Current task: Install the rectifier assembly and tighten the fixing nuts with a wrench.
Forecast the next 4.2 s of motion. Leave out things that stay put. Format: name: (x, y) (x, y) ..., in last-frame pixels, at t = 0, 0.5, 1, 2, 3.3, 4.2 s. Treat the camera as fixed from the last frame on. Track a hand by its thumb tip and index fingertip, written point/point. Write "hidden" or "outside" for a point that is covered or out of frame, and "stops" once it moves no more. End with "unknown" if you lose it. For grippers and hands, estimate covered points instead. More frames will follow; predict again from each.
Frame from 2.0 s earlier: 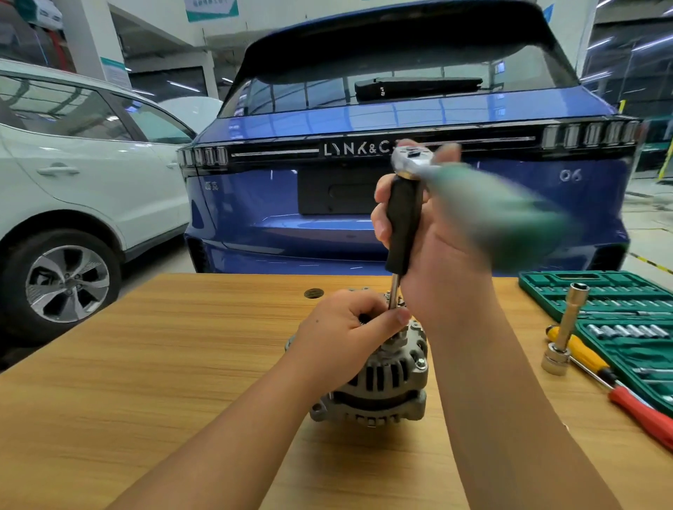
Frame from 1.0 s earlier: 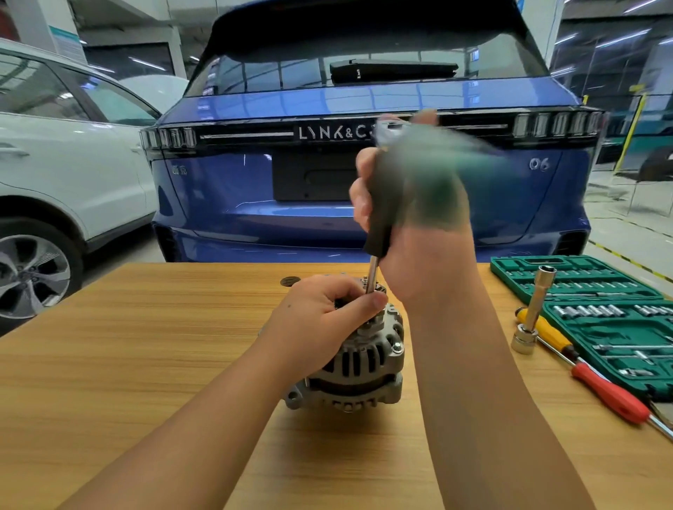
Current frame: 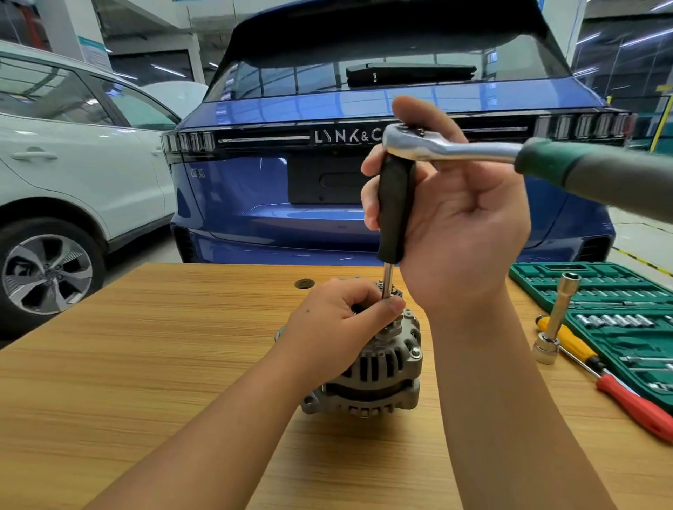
green-handled ratchet wrench with black socket extension: (410, 144) (441, 138) (416, 141) (413, 140) (459, 142) (446, 140)
right hand: (446, 145)/(381, 118) (401, 157)/(398, 141) (447, 144)/(387, 114) (469, 119)/(385, 114) (414, 135)/(414, 129) (402, 151)/(411, 117)

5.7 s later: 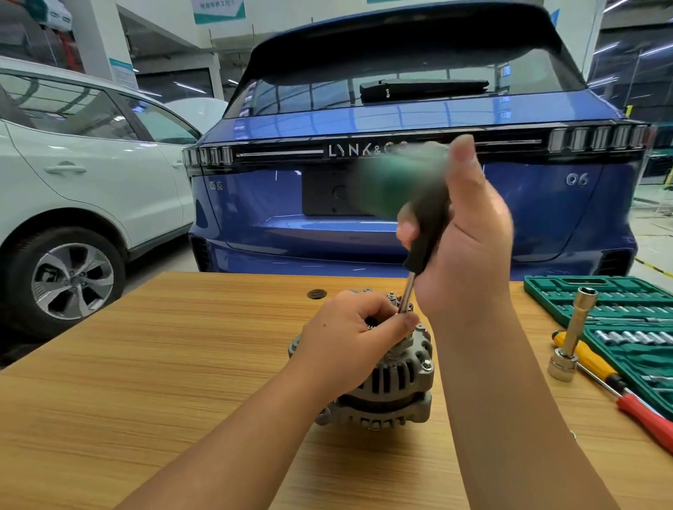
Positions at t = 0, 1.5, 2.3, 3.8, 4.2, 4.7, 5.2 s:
green-handled ratchet wrench with black socket extension: (429, 168) (438, 163) (457, 160) (428, 161) (454, 161) (422, 160) (423, 156)
right hand: (451, 141)/(411, 167) (398, 171)/(413, 123) (422, 168)/(429, 134) (459, 151)/(406, 150) (416, 167)/(430, 126) (437, 158)/(408, 145) (384, 189)/(392, 169)

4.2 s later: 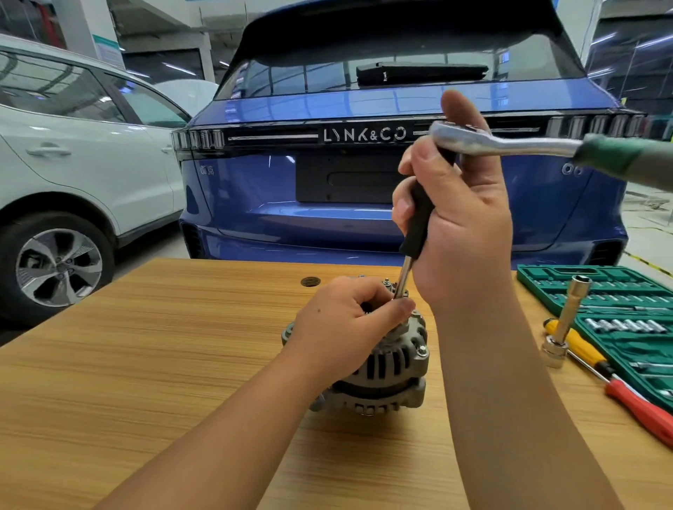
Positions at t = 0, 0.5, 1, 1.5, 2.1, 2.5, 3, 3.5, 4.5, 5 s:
green-handled ratchet wrench with black socket extension: (456, 139) (422, 137) (423, 133) (434, 138) (465, 141) (428, 137) (421, 138) (415, 137) (429, 139) (448, 135)
right hand: (416, 145)/(432, 101) (439, 135)/(409, 120) (383, 168)/(391, 147) (439, 157)/(409, 111) (423, 129)/(416, 153) (387, 157)/(420, 96) (430, 127)/(412, 151) (388, 162)/(409, 96) (419, 137)/(407, 122) (404, 144)/(407, 144)

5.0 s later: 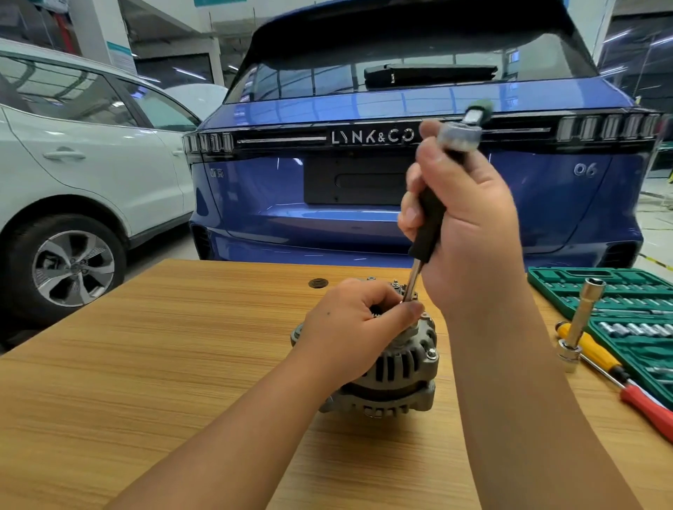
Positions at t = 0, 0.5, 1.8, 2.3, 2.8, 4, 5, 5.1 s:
green-handled ratchet wrench with black socket extension: (459, 137) (440, 143) (468, 141) (426, 136) (416, 137) (429, 144) (427, 144) (422, 144)
right hand: (414, 146)/(417, 146) (452, 160)/(411, 113) (424, 135)/(419, 151) (402, 174)/(390, 150) (398, 164)/(407, 115) (446, 131)/(398, 136) (430, 153)/(405, 109) (462, 136)/(396, 116)

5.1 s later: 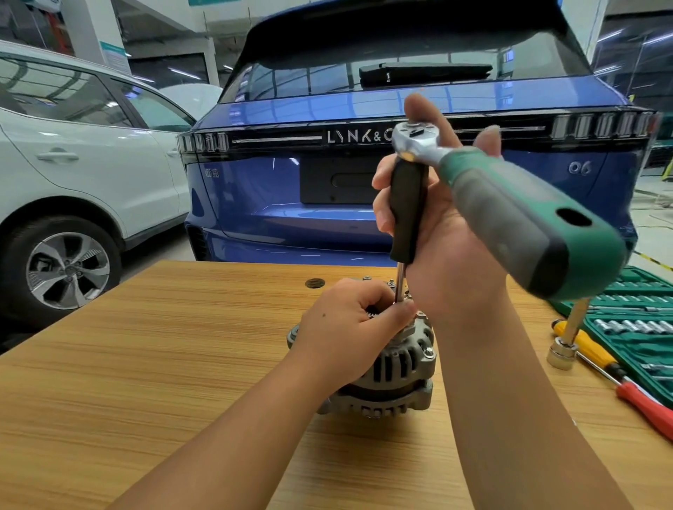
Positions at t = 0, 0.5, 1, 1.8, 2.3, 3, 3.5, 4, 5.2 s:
green-handled ratchet wrench with black socket extension: (416, 142) (444, 136) (421, 141) (431, 138) (434, 136) (436, 140) (457, 134) (433, 133) (462, 137)
right hand: (457, 133)/(390, 114) (411, 148)/(424, 102) (455, 138)/(396, 122) (396, 159)/(411, 104) (447, 127)/(411, 141) (465, 152)/(416, 109) (417, 144)/(411, 150) (400, 172)/(411, 133) (419, 155)/(437, 119)

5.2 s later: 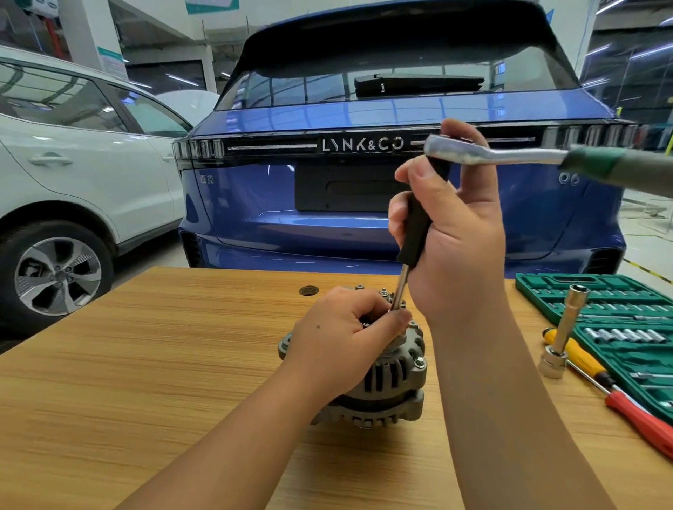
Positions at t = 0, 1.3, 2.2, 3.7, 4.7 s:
green-handled ratchet wrench with black socket extension: (451, 150) (418, 149) (454, 151) (430, 156) (438, 151)
left hand: (404, 307)/(398, 327) (401, 304)/(397, 325) (405, 307)/(399, 329) (404, 308)/(401, 322) (354, 266)/(383, 287)
right hand: (409, 167)/(427, 132) (396, 175)/(410, 119) (415, 165)/(431, 126) (479, 136)/(395, 132) (400, 162)/(408, 133)

